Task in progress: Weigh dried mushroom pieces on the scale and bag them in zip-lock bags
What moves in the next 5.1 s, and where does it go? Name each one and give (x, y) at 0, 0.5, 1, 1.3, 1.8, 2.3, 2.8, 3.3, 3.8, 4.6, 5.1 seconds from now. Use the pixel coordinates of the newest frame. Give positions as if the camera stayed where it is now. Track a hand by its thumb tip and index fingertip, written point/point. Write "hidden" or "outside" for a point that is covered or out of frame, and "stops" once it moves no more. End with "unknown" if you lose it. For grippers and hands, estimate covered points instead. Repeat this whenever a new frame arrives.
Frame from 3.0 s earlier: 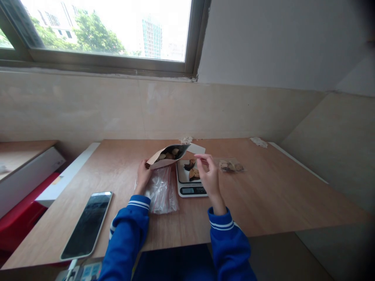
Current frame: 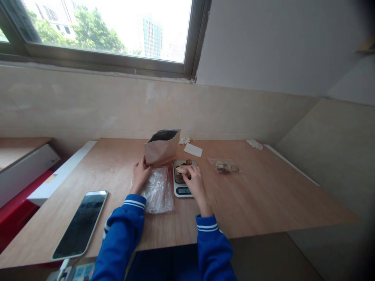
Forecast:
right hand: (185, 173)/(181, 167) (195, 173)/(192, 164) (202, 178)/(199, 173) (200, 176)/(197, 172) (185, 168)/(184, 168) (186, 170)/(187, 170) (185, 172)/(187, 163) (188, 171)/(185, 162) (191, 169)/(187, 167) (193, 164)/(193, 164) (188, 161)/(190, 160)

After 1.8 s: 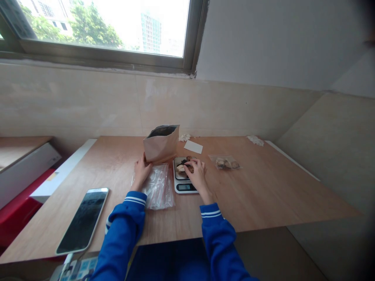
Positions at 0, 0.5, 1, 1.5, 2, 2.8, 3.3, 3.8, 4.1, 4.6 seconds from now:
round pale mushroom piece: (181, 168) (182, 168) (180, 167) (180, 167) (180, 167) (187, 169) (186, 165) (184, 161) (185, 162) (183, 165)
right hand: (185, 165)/(185, 165) (187, 167)/(187, 167) (186, 169)/(187, 160) (188, 168)/(186, 159) (191, 166)/(188, 164) (194, 161)/(194, 161) (189, 158)/(191, 157) stops

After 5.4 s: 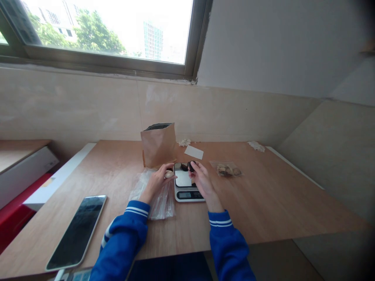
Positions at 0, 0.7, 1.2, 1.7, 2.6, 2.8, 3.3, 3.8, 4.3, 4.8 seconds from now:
round pale mushroom piece: (169, 174) (184, 171) stops
dark mushroom cap: (191, 166) (215, 175) (215, 178) (216, 179) (219, 178) (217, 179) stops
curved dark brown mushroom piece: hidden (188, 166) (188, 166) (188, 166) (188, 166) (188, 166) (188, 166) (188, 166) (210, 161) (211, 170)
left hand: (175, 176)/(173, 166) (177, 174)/(182, 170) (152, 162)/(137, 156) unknown
right hand: (192, 163)/(192, 165) (217, 170)/(218, 173) (217, 173)/(219, 176) (215, 174)/(217, 177) (218, 181)/(222, 179) (219, 181)/(222, 178) (217, 177)/(217, 173) (189, 170)/(183, 166) (207, 165)/(204, 163) (215, 182)/(213, 176)

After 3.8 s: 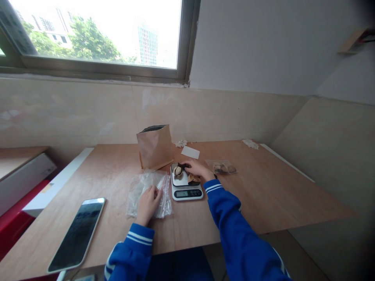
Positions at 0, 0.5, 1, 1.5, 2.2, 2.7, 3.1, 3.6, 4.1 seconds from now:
brown paper pouch with red label: (155, 147) (155, 147) (155, 147) (154, 147) (162, 169) (165, 169) (163, 168) (163, 167) (162, 162)
curved dark brown mushroom piece: (185, 165) (206, 160) (207, 169) stops
thin brown mushroom slice: hidden hidden hidden hidden hidden hidden hidden (177, 166) (197, 156)
small tan mushroom piece: hidden hidden hidden hidden hidden hidden hidden (169, 177) (179, 207)
left hand: (161, 190)/(158, 197) (161, 190)/(158, 197) (158, 187)/(155, 193) (150, 167)/(141, 160) (149, 170)/(149, 165) stops
right hand: (186, 170)/(180, 166) (203, 164)/(200, 163) (212, 180)/(210, 175) (213, 182)/(210, 177) (178, 177)/(170, 169) (164, 172)/(160, 170) unknown

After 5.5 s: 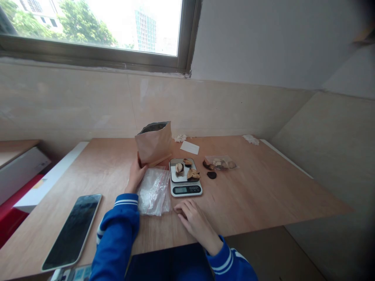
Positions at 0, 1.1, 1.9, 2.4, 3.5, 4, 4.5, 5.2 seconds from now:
dark mushroom cap: (212, 175) hidden (213, 179) (189, 166) (189, 166) (189, 166) (189, 166) (203, 166)
small tan mushroom piece: (179, 209) (205, 161) (211, 167) stops
left hand: (147, 165)/(144, 155) (147, 165)/(144, 155) (147, 165)/(144, 156) (144, 164)/(138, 156) (144, 169)/(147, 169) (161, 193)/(152, 198) (158, 193)/(156, 198) (158, 193)/(156, 198)
right hand: (182, 215)/(175, 213) (207, 167)/(203, 166) (211, 179)/(208, 177) (200, 160)/(198, 158) (213, 188)/(208, 187) (212, 188)/(207, 187) (190, 159)/(190, 157) (201, 161)/(199, 157)

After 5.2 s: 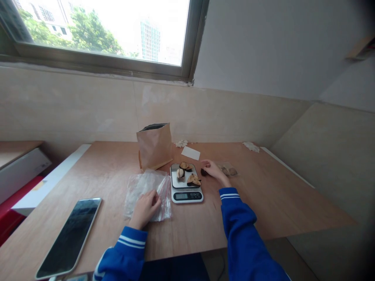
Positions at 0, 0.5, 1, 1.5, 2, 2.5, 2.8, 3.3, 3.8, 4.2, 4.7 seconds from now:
clear zip-lock bag: (152, 193) (152, 193) (152, 192) (152, 188) (157, 193) (158, 180) (159, 180) (163, 181) (165, 183) (161, 181) (160, 180)
large tan mushroom slice: (193, 180) (193, 180) (193, 180) (193, 180) (193, 180) (193, 179) (192, 179) (167, 173) (164, 180) (161, 186) (160, 185)
thin brown mushroom slice: (185, 166) (184, 165) (177, 167) stops
left hand: (159, 198)/(157, 204) (158, 198)/(157, 203) (159, 198)/(157, 204) (155, 190)/(153, 198) (148, 197)/(150, 204) (151, 172)/(151, 182) (156, 175)/(157, 182) (158, 179)/(161, 184) (160, 182)/(162, 187) (153, 179)/(155, 186) (152, 178)/(155, 185)
right hand: (202, 167)/(200, 162) (185, 166)/(184, 163) (185, 160)/(183, 161) (212, 179)/(208, 180) (167, 190)/(168, 200) (195, 182)/(191, 174) (195, 182)/(193, 178) (170, 172)/(172, 179) (173, 183)/(178, 186) (175, 167)/(179, 176) (177, 178)/(177, 177)

